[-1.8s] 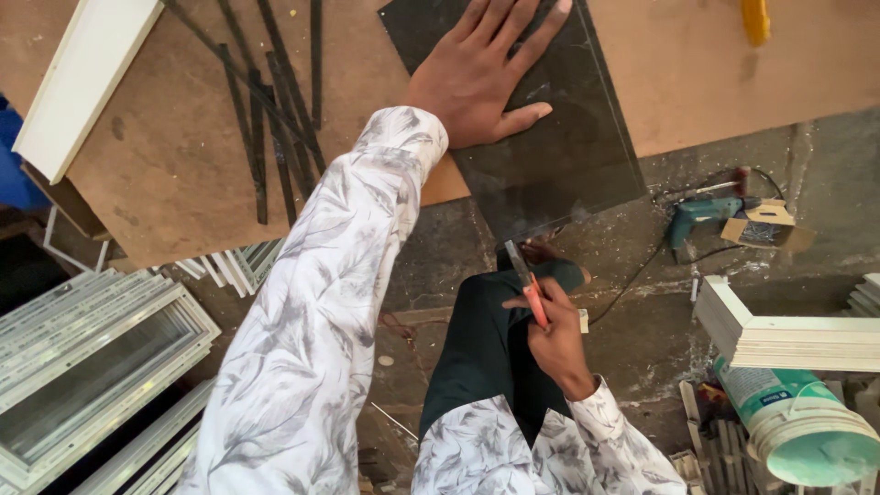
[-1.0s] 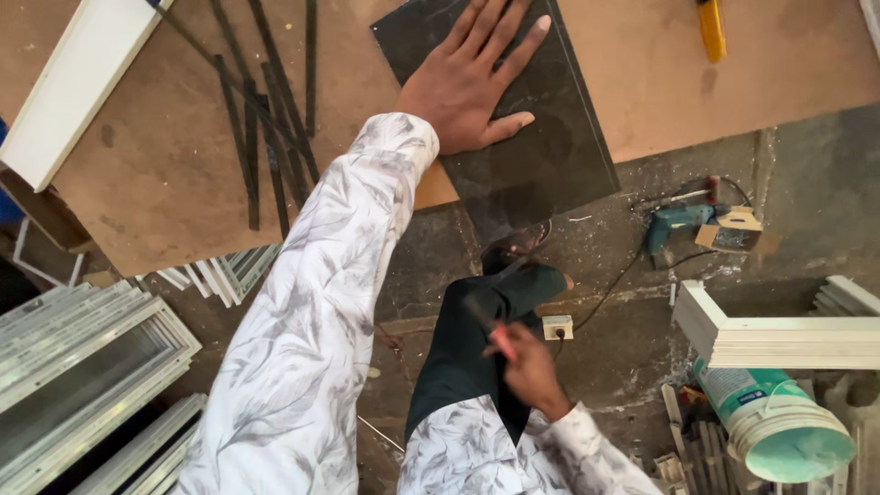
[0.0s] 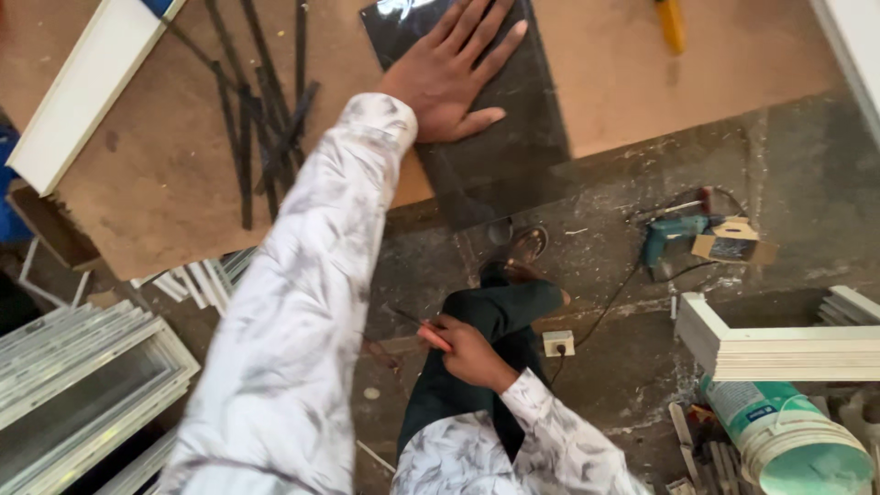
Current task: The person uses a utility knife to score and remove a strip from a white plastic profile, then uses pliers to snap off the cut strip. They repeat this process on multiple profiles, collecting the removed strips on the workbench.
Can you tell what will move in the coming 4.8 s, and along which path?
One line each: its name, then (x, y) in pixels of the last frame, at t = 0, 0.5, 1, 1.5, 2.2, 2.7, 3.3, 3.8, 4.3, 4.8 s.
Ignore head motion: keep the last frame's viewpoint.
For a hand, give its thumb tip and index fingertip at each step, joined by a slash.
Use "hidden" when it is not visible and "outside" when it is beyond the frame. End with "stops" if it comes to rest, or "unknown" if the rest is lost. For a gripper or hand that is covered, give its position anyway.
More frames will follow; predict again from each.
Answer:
red-handled pliers: (425, 330) (538, 325) (515, 305) (446, 296) (420, 285) (431, 299) (362, 335) (362, 338) (357, 319) (368, 304)
dark tinted glass sheet: (470, 94) (467, 61) (472, 133) (482, 127) (477, 133) stops
left hand: (498, 116)/(518, 28) (494, 63)/outside (492, 178)/(542, 110) (500, 172)/(547, 111) (485, 172)/(539, 111) (492, 170)/(538, 112) (494, 177)/(541, 111) (494, 177)/(542, 114) (491, 176)/(536, 114) (493, 173)/(534, 116)
right hand: (450, 352)/(422, 332) (539, 358)/(521, 339) (521, 349)/(496, 322) (445, 327)/(427, 292) (423, 317)/(406, 290) (438, 327)/(423, 303) (371, 360)/(362, 349) (375, 361)/(371, 349) (373, 340)/(352, 320) (359, 293)/(358, 276)

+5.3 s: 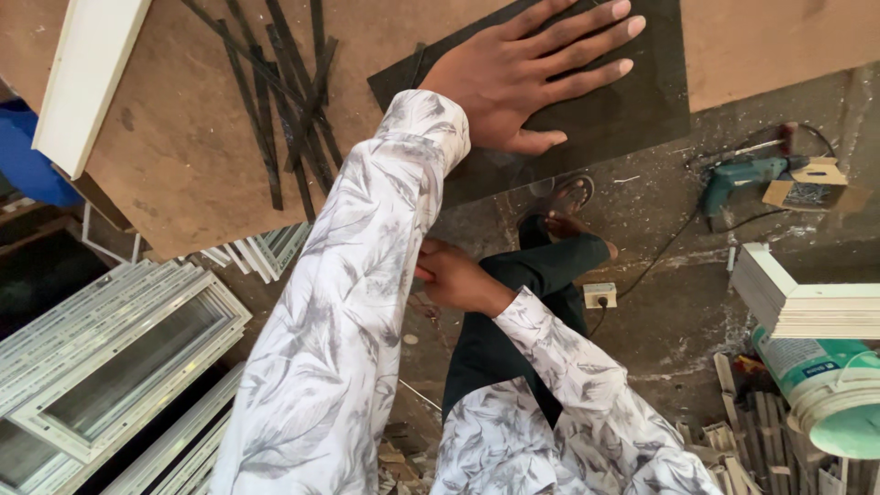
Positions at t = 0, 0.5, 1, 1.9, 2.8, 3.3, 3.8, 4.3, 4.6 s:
red-handled pliers: (422, 264) (360, 245) (292, 224) (495, 320) (562, 323) (556, 315) (561, 302) (558, 298) (553, 296)
long dark glass strip: (414, 76) (393, 85) (289, 106) hidden (569, 233) (563, 238) (574, 215) (554, 230) (541, 232)
left hand: (549, 138)/(625, 58) (555, 137)/(623, 59) (554, 136)/(618, 60) (554, 137)/(624, 59) (561, 105)/(619, 59) (565, 106)/(621, 59) stops
right hand: (434, 283)/(434, 274) (390, 267)/(384, 253) (342, 265)/(333, 253) (510, 337)/(498, 319) (580, 344)/(565, 326) (570, 331)/(566, 318) (577, 323)/(574, 310) (572, 316)/(572, 307) (578, 317)/(569, 299)

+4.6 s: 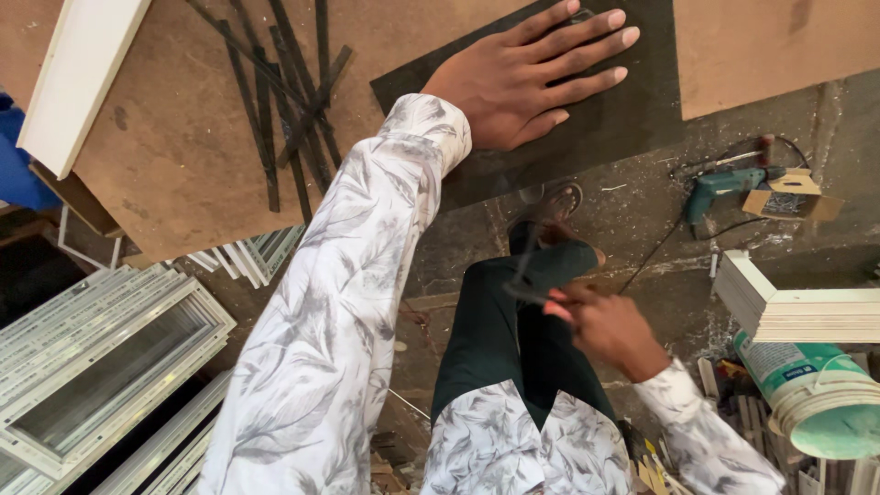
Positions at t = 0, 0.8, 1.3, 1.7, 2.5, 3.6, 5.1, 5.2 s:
red-handled pliers: (545, 300) (546, 301) (508, 313) (522, 296) (569, 292) (484, 303) (660, 233) (665, 235)
left hand: (564, 114)/(620, 67) (566, 115)/(618, 68) (559, 115)/(612, 70) (566, 115)/(620, 67) (564, 115)/(613, 71) (538, 111)/(609, 67) (566, 115)/(624, 55) (566, 117)/(624, 54)
right hand: (569, 320)/(561, 303) (559, 317)/(559, 304) (525, 326)/(522, 314) (540, 315)/(541, 304) (580, 305)/(577, 289) (504, 346)/(494, 340) (629, 263)/(632, 237) (636, 258)/(640, 241)

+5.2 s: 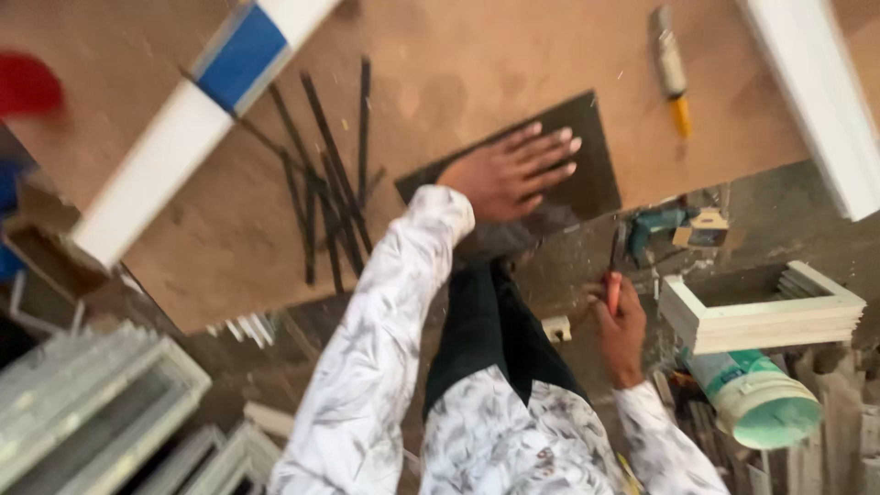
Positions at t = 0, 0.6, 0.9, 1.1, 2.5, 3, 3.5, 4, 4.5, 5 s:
red-handled pliers: (613, 278) (639, 309) (635, 281) (653, 239) outside outside stops
left hand: (535, 199)/(573, 160) (429, 252)/(432, 239) (429, 264)/(436, 263) (440, 245)/(456, 248) (193, 287)/(206, 267) unknown
right hand: (594, 299)/(595, 285) (627, 344)/(635, 335) (624, 326)/(638, 316) (639, 288)/(653, 274) (493, 15)/outside unknown

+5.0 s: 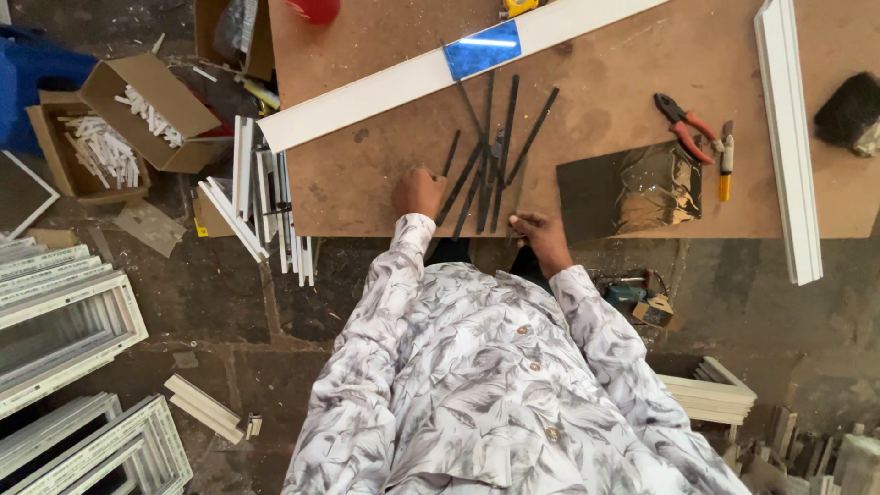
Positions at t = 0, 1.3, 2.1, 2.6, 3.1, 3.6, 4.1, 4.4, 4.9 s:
bunch of thin dark glass strips: (490, 159) (490, 154) (491, 165) (426, 204) (440, 205) (415, 201) (433, 210) (432, 209) (440, 211)
left hand: (444, 169)/(433, 170) (467, 156)/(471, 165) (420, 177)/(432, 183) (430, 184)/(445, 190) (438, 175)/(458, 182) (431, 183)/(438, 195) (426, 174)/(454, 182) (426, 175)/(452, 180) (432, 174)/(462, 191)
right hand: (503, 208)/(502, 208) (451, 180)/(453, 169) (490, 201)/(501, 206) (522, 145)/(540, 150) (454, 209)/(461, 215) (490, 216)/(507, 213) (486, 212)/(507, 216) (485, 215)/(502, 216) (462, 233)/(467, 228)

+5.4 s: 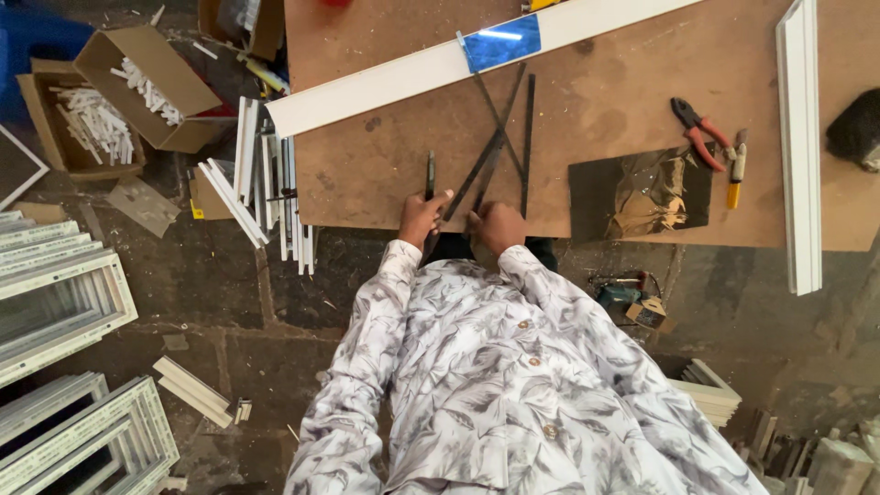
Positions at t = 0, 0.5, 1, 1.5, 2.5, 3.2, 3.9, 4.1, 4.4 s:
bunch of thin dark glass strips: (429, 201) (427, 197) (439, 198) (454, 194) (419, 200) (432, 193) (446, 175) (449, 178) (457, 179)
left hand: (455, 182)/(447, 201) (446, 173)/(447, 192) (422, 166)/(459, 171) (458, 190)/(474, 172) (436, 175)/(434, 189) (447, 166)/(451, 180) (461, 146)/(469, 155) (467, 166)/(472, 158) (477, 177)/(483, 161)
right hand: (459, 207)/(476, 215) (462, 191)/(485, 196) (481, 206)/(493, 206) (482, 204)/(487, 205) (447, 163)/(480, 180) (510, 126)/(532, 110) (493, 187)/(510, 202) (508, 219)/(530, 232) (508, 233)/(529, 222)

